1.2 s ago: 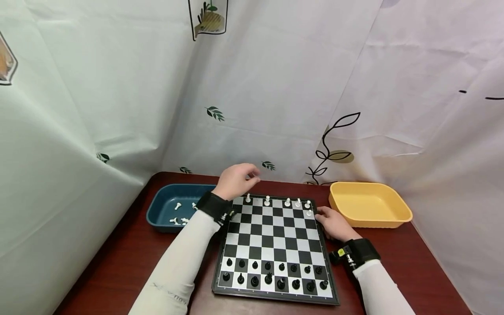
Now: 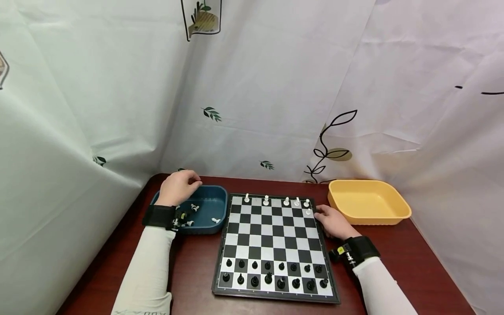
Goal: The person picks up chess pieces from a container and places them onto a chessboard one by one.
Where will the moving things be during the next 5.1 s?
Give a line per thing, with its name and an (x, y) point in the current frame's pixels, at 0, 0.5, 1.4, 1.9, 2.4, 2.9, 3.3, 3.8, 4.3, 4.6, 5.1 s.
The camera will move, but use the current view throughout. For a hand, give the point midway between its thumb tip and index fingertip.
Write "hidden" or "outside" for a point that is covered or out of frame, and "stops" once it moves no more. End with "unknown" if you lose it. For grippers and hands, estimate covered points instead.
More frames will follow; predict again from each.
white chess pawn: hidden hidden hidden hidden hidden hidden hidden (189, 194) (195, 186) (201, 182) (214, 183)
left hand: (200, 184) (190, 192) (186, 209) (182, 211) (180, 207) (179, 203) (185, 200) (188, 196) (195, 187) (201, 183) (215, 185)

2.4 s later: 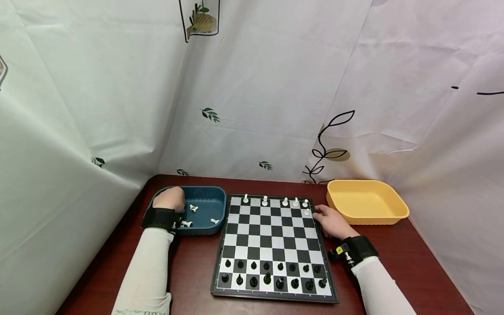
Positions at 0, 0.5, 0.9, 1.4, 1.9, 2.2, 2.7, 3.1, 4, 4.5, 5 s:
white chess pawn: hidden hidden hidden (187, 195) (194, 187) (200, 183) (213, 184) (229, 188) (268, 199) (282, 204) (289, 207)
left hand: (179, 208) (177, 204) (184, 200) (187, 197) (194, 188) (200, 184) (214, 185) (230, 190) (272, 201) (284, 206) (290, 211)

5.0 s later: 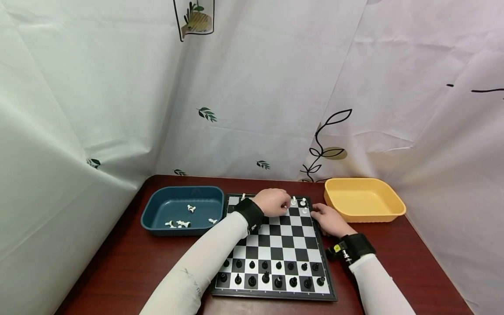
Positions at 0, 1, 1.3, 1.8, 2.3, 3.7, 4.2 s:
left hand: (288, 210) (299, 212) (299, 211) (295, 204) (270, 186) (202, 196) (195, 207)

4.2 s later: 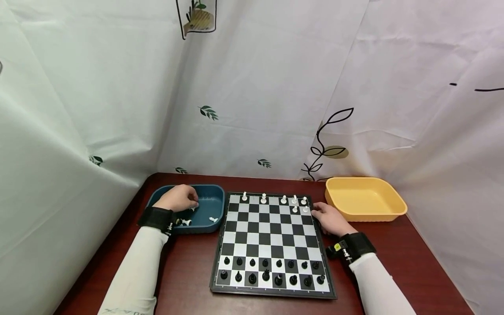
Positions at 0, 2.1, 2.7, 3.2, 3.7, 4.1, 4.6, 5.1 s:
white chess pawn: hidden hidden hidden hidden (206, 191) (223, 191) (245, 195) (266, 198)
left hand: (197, 205) (186, 205) (192, 201) (194, 195) (207, 189) (225, 189) (252, 195) (270, 199)

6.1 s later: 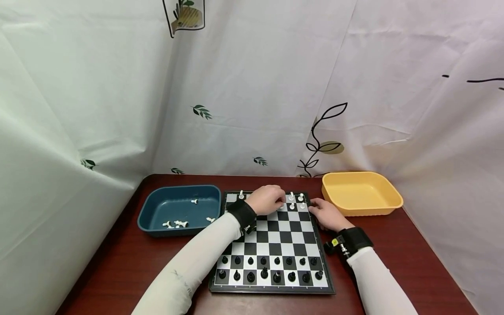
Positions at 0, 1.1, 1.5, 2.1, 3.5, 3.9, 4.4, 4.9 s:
left hand: (286, 204) (285, 205) (280, 200) (250, 191) (194, 189) (196, 195) (196, 201) (195, 204)

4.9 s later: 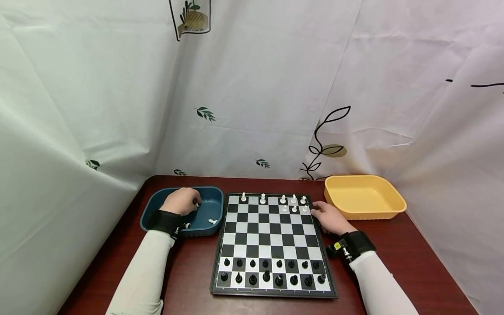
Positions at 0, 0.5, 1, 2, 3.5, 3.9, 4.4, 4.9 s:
white chess pawn: (197, 205) (196, 205) (197, 202) (203, 196) (240, 194) (255, 200) hidden hidden
left hand: (198, 206) (197, 206) (197, 202) (203, 196) (241, 194) (257, 201) (270, 206) (273, 208)

